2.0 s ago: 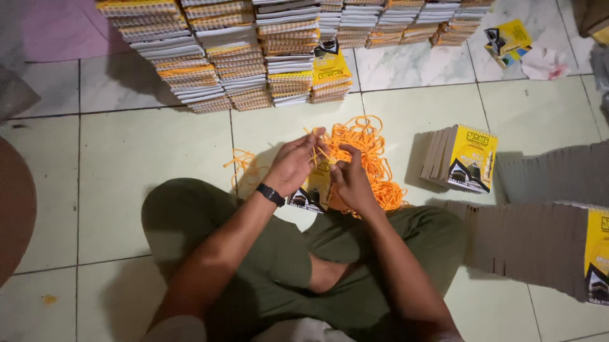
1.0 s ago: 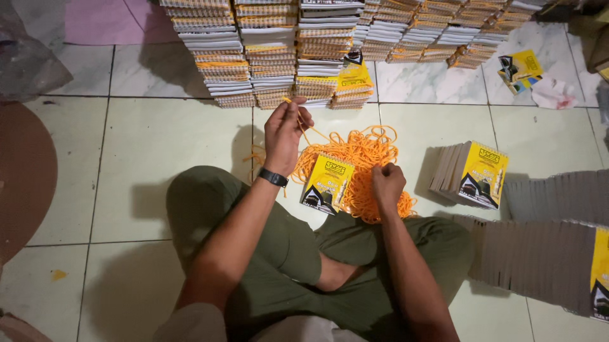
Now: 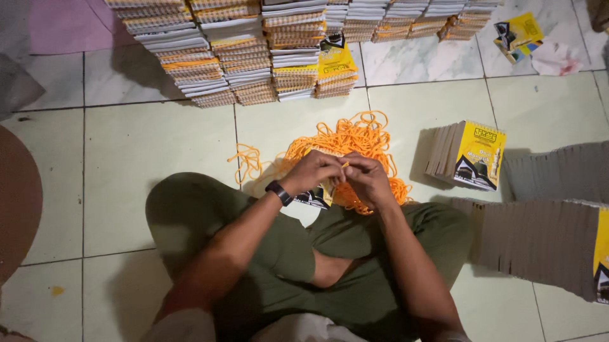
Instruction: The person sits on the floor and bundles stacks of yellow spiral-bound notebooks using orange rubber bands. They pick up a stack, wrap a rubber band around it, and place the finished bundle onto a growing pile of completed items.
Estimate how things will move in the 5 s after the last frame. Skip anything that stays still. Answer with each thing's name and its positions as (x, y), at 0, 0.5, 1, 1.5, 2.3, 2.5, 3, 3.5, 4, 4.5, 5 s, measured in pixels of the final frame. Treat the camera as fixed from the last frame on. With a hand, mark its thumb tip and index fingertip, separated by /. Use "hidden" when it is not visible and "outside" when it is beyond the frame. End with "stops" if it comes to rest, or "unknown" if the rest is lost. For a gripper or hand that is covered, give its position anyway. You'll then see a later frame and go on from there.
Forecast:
orange cord: (344, 166) (346, 156) (344, 161) (338, 164) (337, 160) (337, 163) (345, 157) (336, 161) (340, 160) (335, 162) (344, 179)
left hand: (344, 170)/(347, 179) (342, 156)/(345, 163) (340, 165)/(341, 162) (340, 170)/(335, 164) (335, 160)/(336, 158) (333, 162)/(336, 158) (341, 161)/(342, 157) (335, 161)/(333, 157) (337, 165)/(329, 165) (333, 155)/(324, 160) (344, 184)/(344, 174)
right hand: (344, 169)/(341, 157) (348, 156)/(350, 151) (347, 161)/(348, 158) (344, 158)/(343, 160) (340, 161)/(342, 157) (339, 161)/(337, 161) (348, 157)/(344, 161) (338, 162)/(340, 161) (335, 158)/(336, 156) (334, 161)/(335, 165) (346, 173)/(348, 178)

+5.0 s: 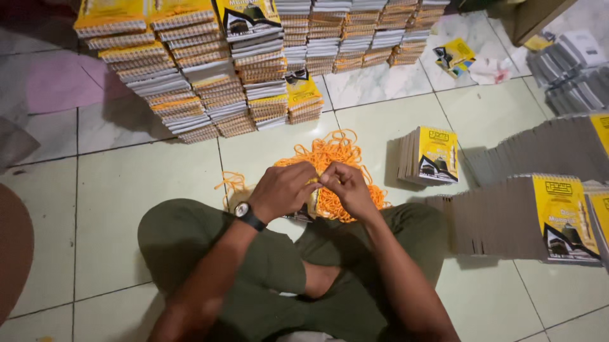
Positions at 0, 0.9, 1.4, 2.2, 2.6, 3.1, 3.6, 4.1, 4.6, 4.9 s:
yellow spiral notebook: (304, 209) hidden hidden (304, 196) (309, 186) (292, 165) (349, 314) (312, 215) (338, 199) (370, 269)
orange cord: (317, 181) (330, 216) (345, 218) (357, 183) (423, 178) (423, 169) (383, 208) (370, 186) (403, 204) (412, 259)
left hand: (317, 183)/(316, 176) (333, 217)/(326, 221) (340, 218)/(334, 218) (303, 183)/(299, 151) (307, 168)/(306, 170) (265, 142)/(270, 146) (385, 297)/(369, 303) (322, 169)/(298, 185) (335, 161)/(341, 170) (401, 253)/(377, 219)
right hand: (318, 175)/(321, 180) (342, 214)/(343, 223) (350, 216)/(344, 220) (400, 173)/(383, 178) outside (608, 198)/(601, 197) (383, 84)/(390, 95) (435, 161)/(437, 187) (487, 200)/(477, 203) (379, 174)/(377, 190)

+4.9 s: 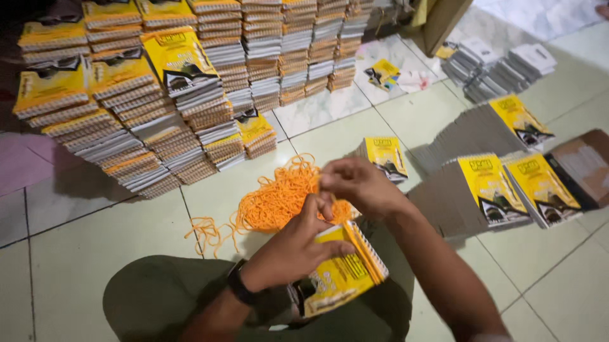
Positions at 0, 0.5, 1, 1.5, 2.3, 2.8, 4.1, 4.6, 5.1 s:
yellow spiral notebook: (338, 273) (335, 248) (340, 215) (319, 230) (328, 233) (315, 228) (284, 155) (257, 125) (252, 120)
orange cord: (362, 249) (330, 194) (337, 189) (311, 193) (329, 193) (329, 184) (278, 129) hidden hidden
left hand: (352, 246)/(327, 222) (335, 203)/(336, 185) (334, 194)/(336, 179) (313, 196)/(307, 191) (318, 197)/(324, 195) (310, 185)/(314, 187) (261, 164)/(258, 163) (279, 198)/(276, 189) (278, 200)/(278, 192)
right hand: (318, 182)/(321, 197) (341, 199)/(346, 197) (355, 192)/(358, 186) (325, 191)/(330, 189) (335, 197)/(338, 194) (338, 195)/(330, 194) (301, 160)/(307, 147) (268, 130)/(273, 123) (264, 138)/(271, 116)

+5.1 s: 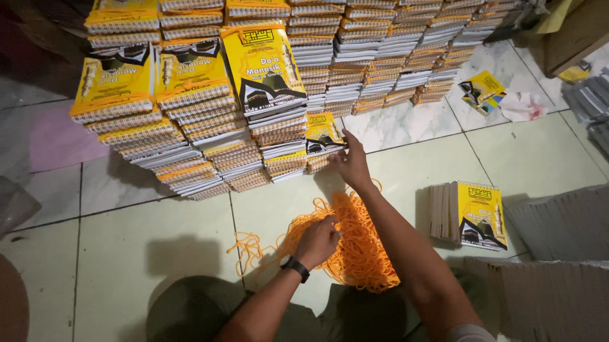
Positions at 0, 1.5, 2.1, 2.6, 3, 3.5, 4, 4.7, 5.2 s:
yellow spiral notebook: (481, 216) (481, 216) (444, 222) (265, 225) (295, 241) (311, 282) (304, 292) (313, 299) (322, 314)
orange cord: hidden hidden hidden hidden hidden (360, 255) (413, 287) (525, 339) (379, 310)
left hand: (337, 234)/(337, 223) (336, 231)/(336, 223) (344, 238)/(344, 229) (254, 207)/(245, 198) (287, 222)/(289, 214) (306, 252)/(316, 251) (302, 259)/(310, 257) (311, 282)/(321, 257) (315, 300)/(321, 279)
right hand: (332, 156)/(346, 129) (362, 192)/(385, 153) (442, 250)/(438, 232) (353, 243)/(354, 230) (352, 247)/(357, 257) (370, 245)/(364, 259) (424, 283)/(408, 273) outside (383, 311)/(380, 316)

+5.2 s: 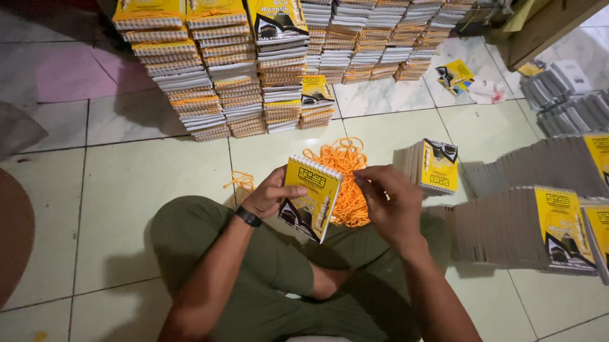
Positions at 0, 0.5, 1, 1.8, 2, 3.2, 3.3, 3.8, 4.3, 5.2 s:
orange cord: (353, 175) (346, 176) (352, 178) (349, 179) (350, 176) (342, 176) (347, 179) (351, 181) (334, 178) (319, 166)
left hand: (304, 192)/(309, 177) (309, 190)/(314, 174) (310, 192)/(315, 177) (314, 192)/(318, 177) (312, 190)/(318, 176) (317, 193)/(321, 182) (317, 194)/(321, 182) (315, 194)/(320, 180) (312, 194)/(319, 184) (302, 163)/(307, 157)
right hand: (356, 179)/(354, 175) (351, 175)/(346, 171) (367, 187)/(357, 158) (354, 177)/(354, 181) (356, 184)/(351, 175) (349, 198)/(339, 155) (359, 194)/(349, 153) (351, 180)/(354, 181) (329, 189)/(342, 159) (334, 179)/(335, 162)

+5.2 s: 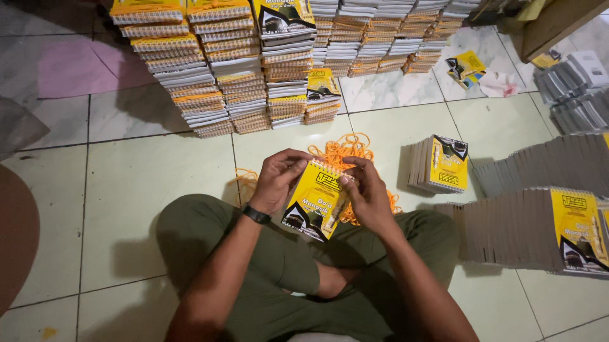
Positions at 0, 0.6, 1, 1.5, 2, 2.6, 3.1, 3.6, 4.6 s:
orange cord: (325, 165) (256, 170) (272, 161) (312, 172) (318, 170) (314, 173) (300, 161) (330, 181) (335, 190)
left hand: (308, 162)/(313, 156) (211, 130)/(213, 124) (235, 135)/(228, 118) (312, 166)/(302, 153) (319, 172)/(310, 159) (312, 162)/(304, 151) (299, 152)/(287, 137) (331, 185)/(324, 157) (338, 197)/(339, 164)
right hand: (341, 179)/(343, 161) (342, 199)/(329, 176) (402, 152)/(397, 150) (355, 144)/(369, 108) (323, 178)/(332, 149) (321, 193)/(323, 174) (316, 194)/(312, 190) (335, 182)/(332, 174) (334, 194)/(332, 186)

